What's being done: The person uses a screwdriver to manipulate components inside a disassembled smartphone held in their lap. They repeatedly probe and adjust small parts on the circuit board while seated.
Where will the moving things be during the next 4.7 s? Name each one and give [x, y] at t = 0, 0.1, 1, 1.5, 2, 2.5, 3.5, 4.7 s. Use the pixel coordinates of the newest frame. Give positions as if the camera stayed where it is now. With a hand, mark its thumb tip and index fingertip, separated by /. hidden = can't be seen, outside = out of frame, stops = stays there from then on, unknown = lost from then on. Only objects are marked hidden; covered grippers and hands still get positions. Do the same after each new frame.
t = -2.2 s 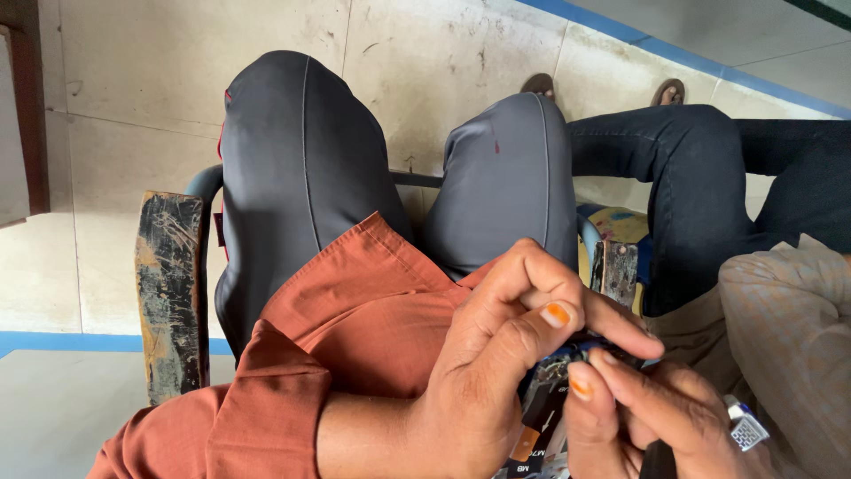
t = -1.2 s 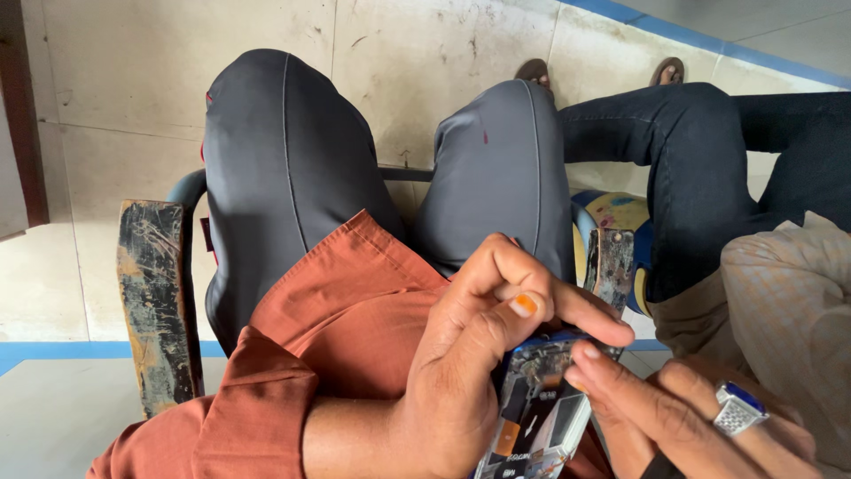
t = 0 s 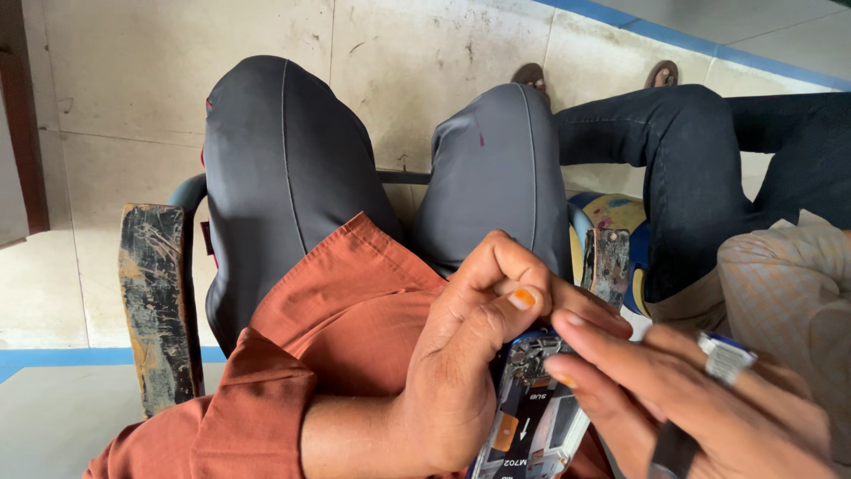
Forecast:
black precision screwdriver: [670, 459] [655, 458] [751, 431] [749, 456] [697, 457] [681, 458] [733, 448] [739, 436]
small gray phone component: hidden hidden [586, 351] [591, 387] [557, 386] [550, 380] [592, 388] [587, 403]
left hand: [521, 291]/[538, 300] [520, 290]/[540, 301] [517, 291]/[534, 304] [517, 291]/[536, 302] [518, 288]/[544, 303] [518, 290]/[542, 301] [502, 281]/[516, 296] unknown
right hand: [576, 375]/[588, 326] [568, 361]/[576, 316] [597, 361]/[609, 317] [607, 398]/[603, 361] [560, 396]/[572, 359] [568, 404]/[575, 370] [602, 393]/[618, 374] [607, 406]/[609, 388]

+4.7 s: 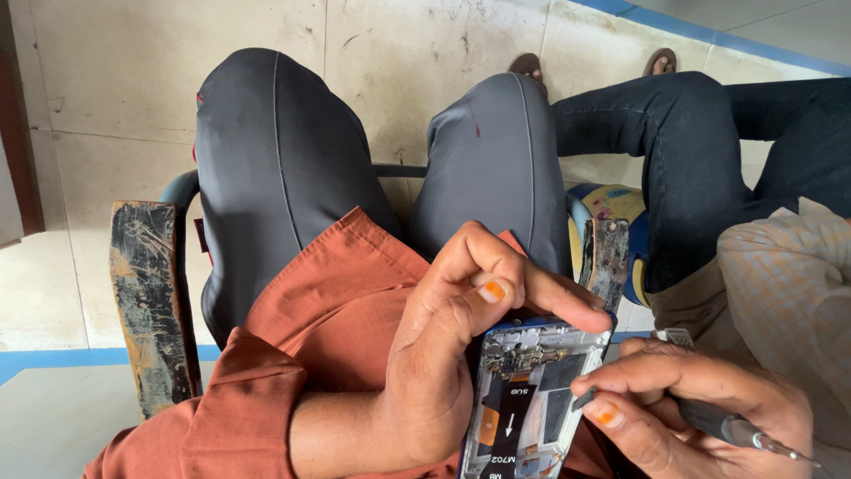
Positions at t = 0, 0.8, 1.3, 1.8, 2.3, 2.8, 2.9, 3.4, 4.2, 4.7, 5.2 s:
black precision screwdriver: [734, 428] [792, 392] [723, 455] [668, 457] [647, 450] [649, 443] [672, 447] [643, 458] [650, 464] [633, 471] [681, 475]
small gray phone component: [582, 398] [683, 464] [584, 379] [542, 377] [528, 373] [530, 369] hidden hidden hidden hidden hidden
right hand: [602, 401]/[603, 383] [686, 451]/[654, 445] [586, 389]/[602, 377] [554, 388]/[565, 365] [544, 396]/[556, 370] [539, 394]/[547, 383] [550, 399]/[556, 392] [547, 405]/[554, 347] [553, 387]/[568, 340] [538, 388]/[552, 350] [572, 395]/[584, 356]

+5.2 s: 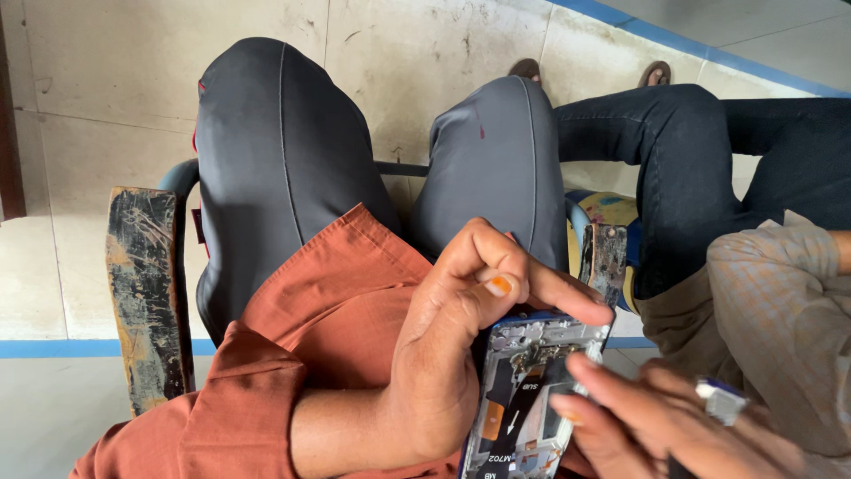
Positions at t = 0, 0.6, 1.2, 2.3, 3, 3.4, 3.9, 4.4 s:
opened blue smartphone: [528, 410] [536, 409] [523, 397] [523, 395] [510, 417] stops
black precision screwdriver: [681, 470] [662, 466] outside outside [579, 467] [570, 468] [609, 460] [587, 461]
left hand: [497, 276]/[512, 288] [492, 274]/[507, 282] [469, 263]/[487, 268] [475, 254]/[488, 266] [456, 276]/[477, 289] [461, 273]/[476, 292] [460, 277]/[477, 290] [464, 283]/[479, 293]
right hand: [575, 392]/[588, 353] [574, 401]/[586, 366] outside [747, 208]/[785, 204] [511, 402]/[548, 358] [511, 392]/[530, 367] [557, 377]/[564, 346] [549, 376]/[561, 354]

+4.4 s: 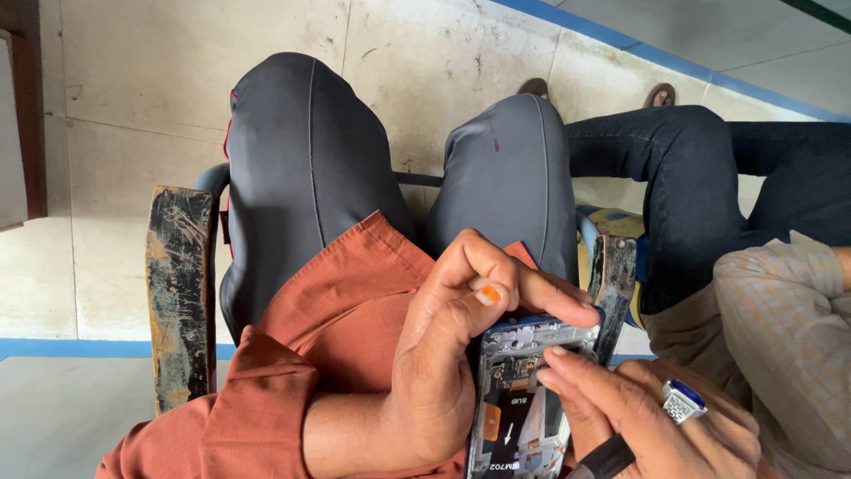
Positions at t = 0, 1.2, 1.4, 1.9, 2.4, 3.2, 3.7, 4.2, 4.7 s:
opened blue smartphone: [528, 412] [537, 419] [534, 417] [531, 415] [529, 413] [525, 414] [538, 414] [543, 417] [545, 419]
black precision screwdriver: [598, 464] [656, 462] [674, 451] [637, 454] [622, 463] [606, 462] [632, 460] [642, 464] [694, 446]
left hand: [487, 288]/[500, 297] [498, 299]/[514, 312] [497, 302]/[513, 311] [496, 299]/[513, 308] [500, 299]/[516, 309] [494, 297]/[510, 310] [493, 300]/[509, 313] [496, 301]/[514, 318] [503, 313]/[515, 325]
right hand: [562, 382]/[574, 361] [582, 380]/[583, 343] [575, 376]/[584, 336] [561, 373]/[589, 345] [544, 393]/[576, 357] [544, 389]/[563, 359] [550, 389]/[618, 353] [557, 389]/[583, 345] [579, 384]/[613, 360]

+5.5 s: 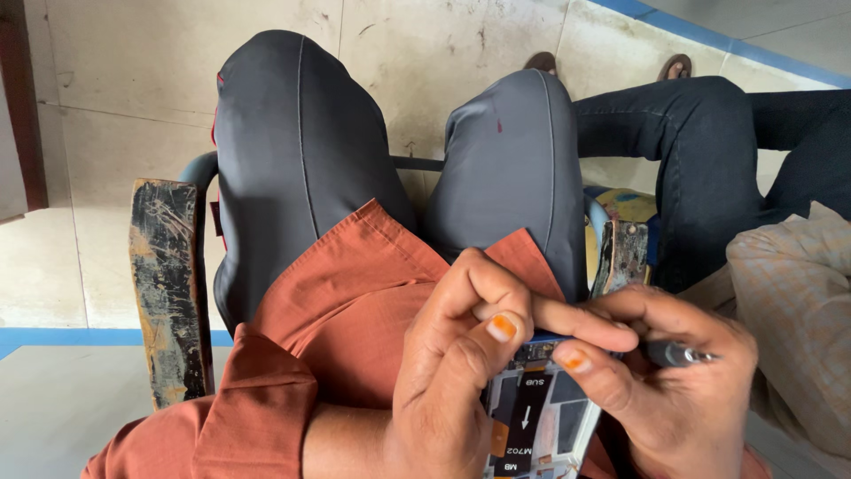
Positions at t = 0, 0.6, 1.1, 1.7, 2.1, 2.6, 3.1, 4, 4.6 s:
opened blue smartphone: [543, 419] [566, 425] [587, 429] [557, 426] [552, 422] stops
black precision screwdriver: [674, 354] [706, 407] [751, 399] [721, 372] [704, 359] [693, 364] [667, 362] [701, 365] [662, 348]
left hand: [503, 326]/[508, 333] [562, 397]/[530, 381] [559, 380]/[535, 399] [487, 380]/[483, 362] [500, 368]/[496, 340] [512, 375]/[505, 352] [525, 360]/[513, 348] [549, 359]/[550, 339] [559, 380]/[556, 355]
right hand: [569, 353]/[584, 335] [586, 378]/[603, 322] [604, 376]/[613, 368] [592, 366]/[591, 360] [578, 356]/[576, 342] [573, 362]/[571, 351] [554, 369]/[556, 354] [565, 359]/[560, 350] [561, 359]/[562, 366]

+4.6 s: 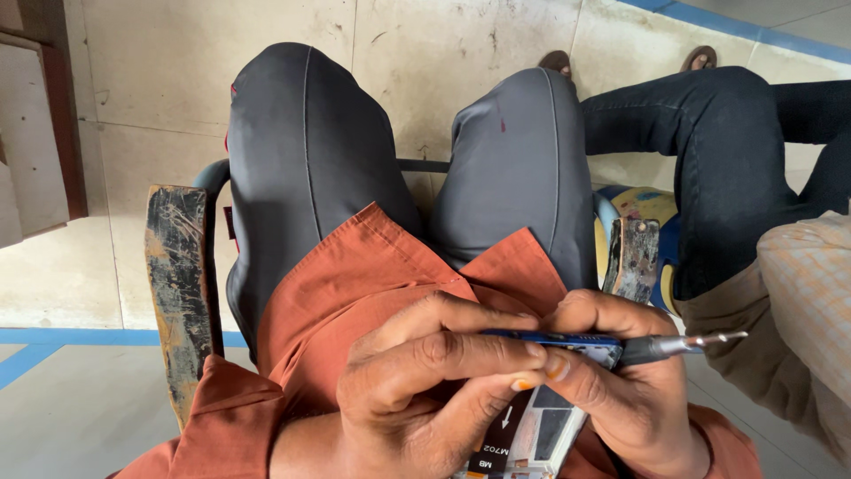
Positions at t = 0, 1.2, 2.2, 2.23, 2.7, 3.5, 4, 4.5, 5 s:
opened blue smartphone: [535, 419] [545, 417] [542, 420] [542, 420] [546, 422] [541, 419] [542, 424] [540, 418] [524, 400]
black precision screwdriver: [654, 347] [612, 428] [620, 429] [620, 428] [615, 421] [611, 407] [658, 347] [607, 309] [603, 295]
left hand: [536, 378]/[532, 353] [513, 387]/[518, 368] [535, 397]/[535, 369] [536, 396]/[536, 368] [539, 399]/[539, 372] [527, 391]/[533, 367] [538, 387]/[533, 369] [535, 384]/[528, 365] [409, 285]/[430, 286]
right hand: [550, 358]/[555, 365] [624, 448]/[627, 412] [656, 430]/[643, 395] [654, 436]/[641, 399] [626, 441]/[627, 388] [627, 440]/[617, 386] [602, 386]/[632, 331] [566, 351]/[561, 345] [560, 336]/[566, 342]

